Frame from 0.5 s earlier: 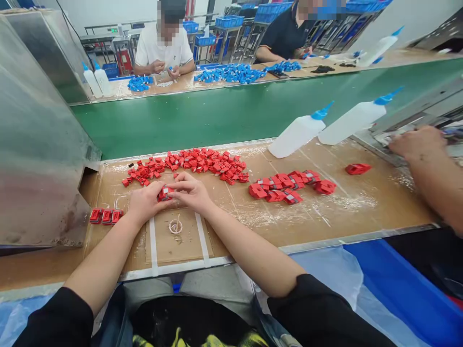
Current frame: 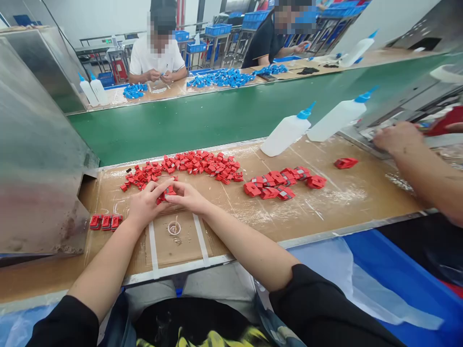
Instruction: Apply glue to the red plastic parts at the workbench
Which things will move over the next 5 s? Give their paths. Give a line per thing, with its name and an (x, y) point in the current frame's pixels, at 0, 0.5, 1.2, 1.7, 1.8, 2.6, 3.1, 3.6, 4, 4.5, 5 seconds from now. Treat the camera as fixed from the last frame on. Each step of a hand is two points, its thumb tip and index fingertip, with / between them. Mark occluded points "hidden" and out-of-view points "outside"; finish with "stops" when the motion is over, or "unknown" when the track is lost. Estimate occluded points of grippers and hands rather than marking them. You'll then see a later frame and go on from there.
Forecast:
thin glue applicator stick: (176, 224) (176, 224) (176, 224) (180, 225) (179, 226) (174, 196) (173, 195) (176, 223) stops
red plastic toy car body: hidden hidden (162, 196) (163, 194) (164, 194) (168, 199) (168, 197) (158, 189) (155, 189) (156, 190) (163, 198)
left hand: (171, 200)/(167, 180) (177, 199)/(174, 183) (174, 200)/(169, 180) (176, 199)/(171, 184) (176, 198)/(171, 185) (179, 205)/(175, 192) (179, 203)/(175, 192) (170, 192)/(165, 180) (166, 189)/(160, 179) (168, 193)/(162, 184) (173, 202)/(169, 204)
right hand: (166, 199)/(164, 193) (164, 201)/(170, 194) (180, 197)/(191, 197) (173, 227)/(189, 224) (174, 225)/(189, 224) (173, 191)/(186, 199) (175, 190)/(188, 199) (173, 214)/(192, 215) (177, 178)/(177, 179) (173, 187)/(172, 183) (170, 198)/(161, 193)

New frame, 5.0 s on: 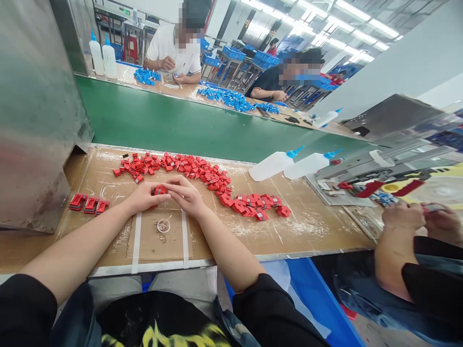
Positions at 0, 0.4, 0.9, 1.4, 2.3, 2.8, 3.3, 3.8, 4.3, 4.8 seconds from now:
thin glue applicator stick: (166, 222) (166, 222) (166, 222) (166, 222) (166, 222) (166, 222) (166, 222) (167, 220) (174, 201) (170, 190)
red plastic toy car body: (160, 191) (162, 194) (163, 190) (166, 195) (164, 185) (180, 183) hidden hidden hidden hidden
left hand: (170, 197)/(163, 199) (171, 202)/(164, 202) (168, 194)/(166, 200) (173, 203)/(162, 201) (172, 194)/(171, 176) (170, 196)/(168, 171) (169, 192)/(165, 174) (168, 197)/(169, 183) (169, 201)/(169, 186) (170, 202)/(168, 187)
right hand: (169, 193)/(161, 186) (169, 192)/(164, 188) (164, 200)/(161, 180) (163, 199)/(161, 188) (171, 185)/(164, 182) (172, 188)/(177, 188) (195, 191)/(197, 189) (166, 219)/(181, 220) (178, 193)/(192, 202) (175, 185)/(187, 196)

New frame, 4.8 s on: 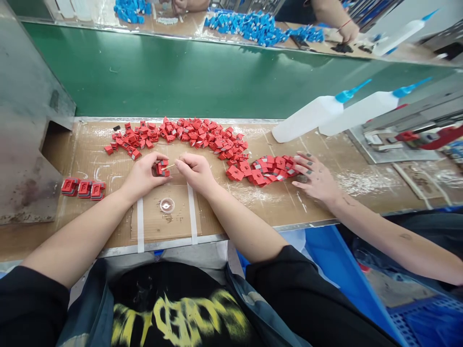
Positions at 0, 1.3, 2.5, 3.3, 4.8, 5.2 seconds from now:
thin glue applicator stick: (169, 166) (170, 162) (166, 201) stops
red plastic toy car body: (161, 168) (161, 167) (102, 144) (148, 158) (154, 160) (151, 161)
left hand: (171, 179)/(167, 162) (170, 177)/(167, 160) (109, 136)/(99, 131) (163, 163)/(153, 146) (166, 177)/(162, 143) (157, 163)/(159, 145)
right hand: (173, 160)/(189, 170) (176, 159)/(191, 170) (131, 157)/(133, 154) (161, 153)/(153, 148) (153, 162)/(152, 160) (154, 161)/(148, 161)

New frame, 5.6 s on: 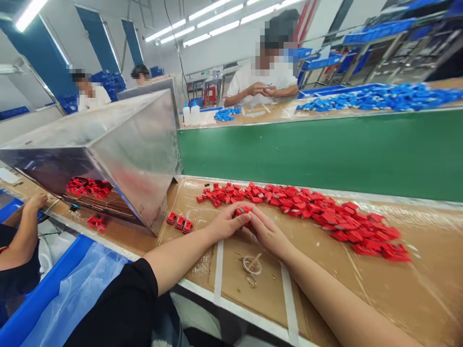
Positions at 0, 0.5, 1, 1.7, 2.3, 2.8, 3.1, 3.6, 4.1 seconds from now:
thin glue applicator stick: (255, 261) (255, 261) (255, 261) (251, 256) (265, 217) (259, 218) (256, 220) (250, 252) (251, 253)
red plastic toy car body: (242, 212) (285, 235) hidden hidden hidden hidden hidden hidden hidden
red plastic toy car body: (187, 227) (188, 228) (189, 228) (228, 196) (241, 218) (242, 218) (242, 218) (213, 189) hidden
red plastic toy car body: (180, 223) hidden hidden (229, 211) hidden hidden hidden (218, 202) hidden
red plastic toy car body: (171, 219) hidden hidden (224, 219) hidden hidden hidden (215, 209) hidden
left hand: (250, 214)/(253, 206) (217, 242)/(216, 215) (199, 236)/(191, 224) (242, 191)/(235, 197) (260, 225)/(250, 218) (259, 226)/(252, 219) (257, 223)/(252, 219) (230, 188)/(219, 187) unknown
right hand: (247, 213)/(236, 210) (274, 240)/(285, 240) (320, 236)/(315, 229) (256, 250)/(275, 260) (286, 212)/(297, 233) (275, 214)/(291, 232) (273, 217)/(289, 233) (257, 247)/(276, 257) (229, 198)/(231, 193)

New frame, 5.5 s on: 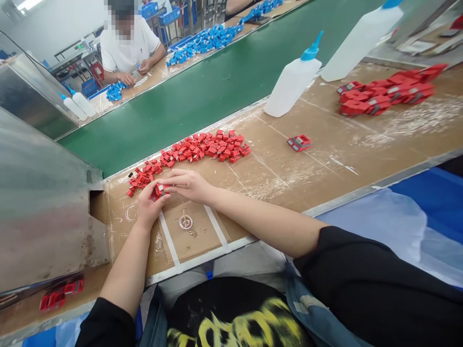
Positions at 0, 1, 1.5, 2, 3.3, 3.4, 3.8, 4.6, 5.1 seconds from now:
thin glue applicator stick: (185, 217) (185, 217) (185, 217) (185, 217) (187, 222) (187, 221) (176, 193) (186, 219) (188, 220)
red plastic toy car body: (159, 191) (167, 190) (160, 190) (193, 199) (277, 158) stops
red plastic toy car body: hidden hidden (164, 207) (149, 192) (170, 193) (173, 194) (176, 194) (165, 190) (169, 191)
left hand: (169, 195)/(162, 180) (172, 200)/(171, 177) (164, 191)/(168, 178) (155, 188)/(158, 181) (180, 199)/(175, 181) (182, 201)/(177, 181) (186, 203)/(178, 183) (177, 192)/(168, 180) (181, 197)/(172, 185)
right hand: (166, 190)/(159, 184) (164, 199)/(170, 194) (163, 193)/(160, 192) (193, 201)/(200, 197) (186, 222)/(199, 216) (182, 218)/(198, 213) (173, 188)/(189, 191) (182, 220)/(200, 211) (156, 181)/(158, 174)

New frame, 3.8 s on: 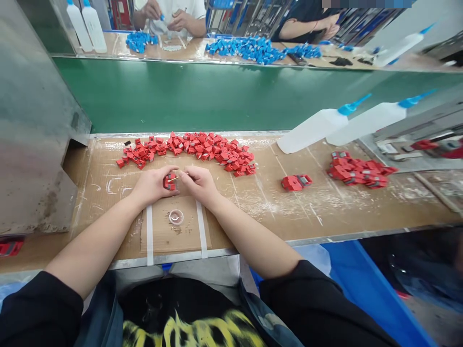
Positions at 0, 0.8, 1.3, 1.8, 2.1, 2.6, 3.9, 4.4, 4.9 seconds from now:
thin glue applicator stick: (174, 179) (177, 209) (177, 211) stops
red plastic toy car body: (171, 180) (162, 171) (164, 174) (165, 178) (160, 171) (165, 174) (171, 175) (170, 177) (167, 176)
left hand: (178, 193)/(178, 169) (176, 179)/(169, 162) (176, 185)/(170, 169) (176, 187)/(169, 165) (173, 179)/(168, 163) (174, 183)/(172, 168) (172, 177)/(175, 167) (176, 178)/(174, 167) (177, 182)/(171, 166)
right hand: (178, 172)/(191, 183) (176, 210)/(197, 207) (156, 158)/(159, 151) (177, 156)/(176, 153) (179, 162)/(175, 158) (168, 176)/(164, 169) (166, 179)/(163, 173) (167, 183)/(167, 176) (171, 182)/(164, 173)

